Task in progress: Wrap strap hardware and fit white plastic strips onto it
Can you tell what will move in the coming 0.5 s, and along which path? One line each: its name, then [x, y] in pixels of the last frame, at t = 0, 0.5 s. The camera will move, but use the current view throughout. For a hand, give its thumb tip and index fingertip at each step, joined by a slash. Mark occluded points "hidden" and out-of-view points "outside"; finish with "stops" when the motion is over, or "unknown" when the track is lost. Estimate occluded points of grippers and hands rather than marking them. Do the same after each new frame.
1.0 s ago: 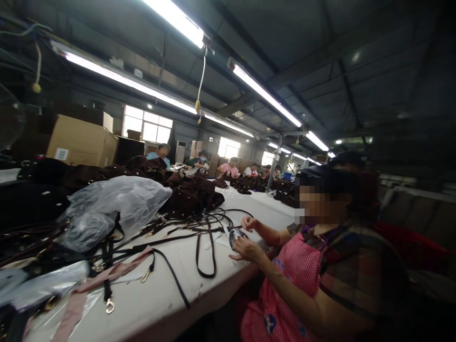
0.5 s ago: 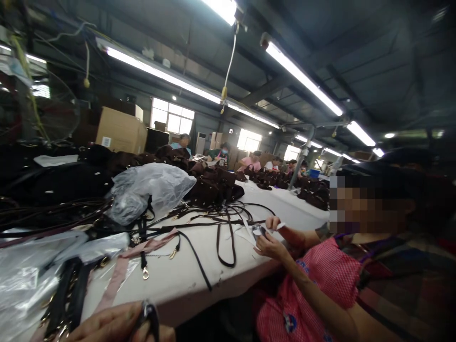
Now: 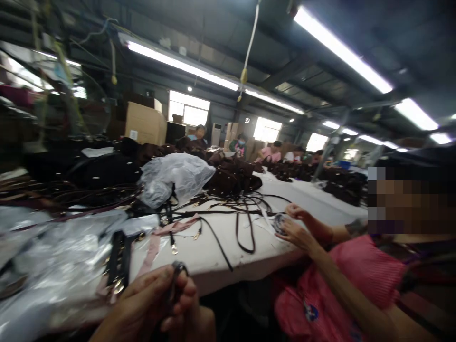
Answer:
coiled dark strap in clear plastic wrap: [177, 281] [161, 275]
left hand: [180, 271]/[189, 283] [162, 247]/[177, 256]
right hand: [178, 297]/[165, 301] [156, 302]/[147, 313]

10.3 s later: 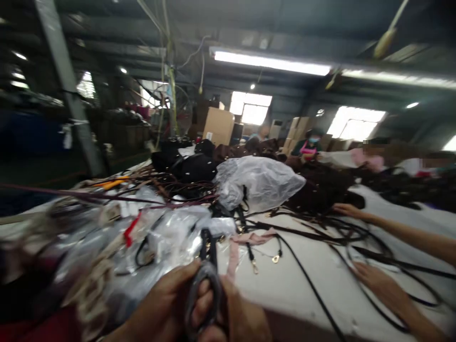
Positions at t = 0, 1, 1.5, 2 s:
coiled dark strap in clear plastic wrap: [203, 299] outside [280, 339] outside
left hand: [207, 266]/[208, 292] outside [288, 312]/[300, 339] outside

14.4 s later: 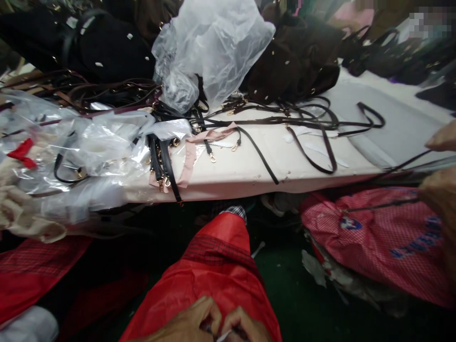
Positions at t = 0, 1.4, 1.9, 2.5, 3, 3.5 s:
coiled dark strap in clear plastic wrap: hidden [212, 284] [213, 293] [213, 304] [221, 314] hidden
white plastic strip: hidden [275, 259] [235, 253] [239, 269] [239, 276] [271, 263]

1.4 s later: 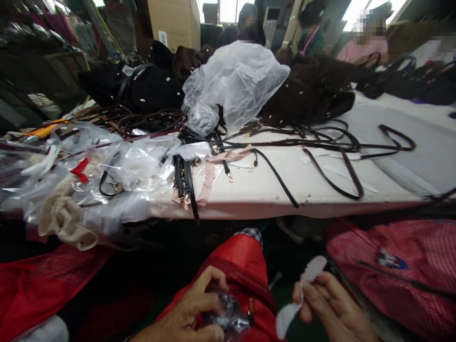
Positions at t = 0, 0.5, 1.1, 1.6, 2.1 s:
coiled dark strap in clear plastic wrap: [232, 315] [232, 327] [232, 340] outside hidden
white plastic strip: [301, 294] [257, 282] [262, 301] [262, 310] [297, 299]
right hand: [307, 277]/[302, 292] [262, 272]/[253, 281] [266, 295]/[260, 305] [265, 299]/[258, 313] [300, 296]/[298, 306]

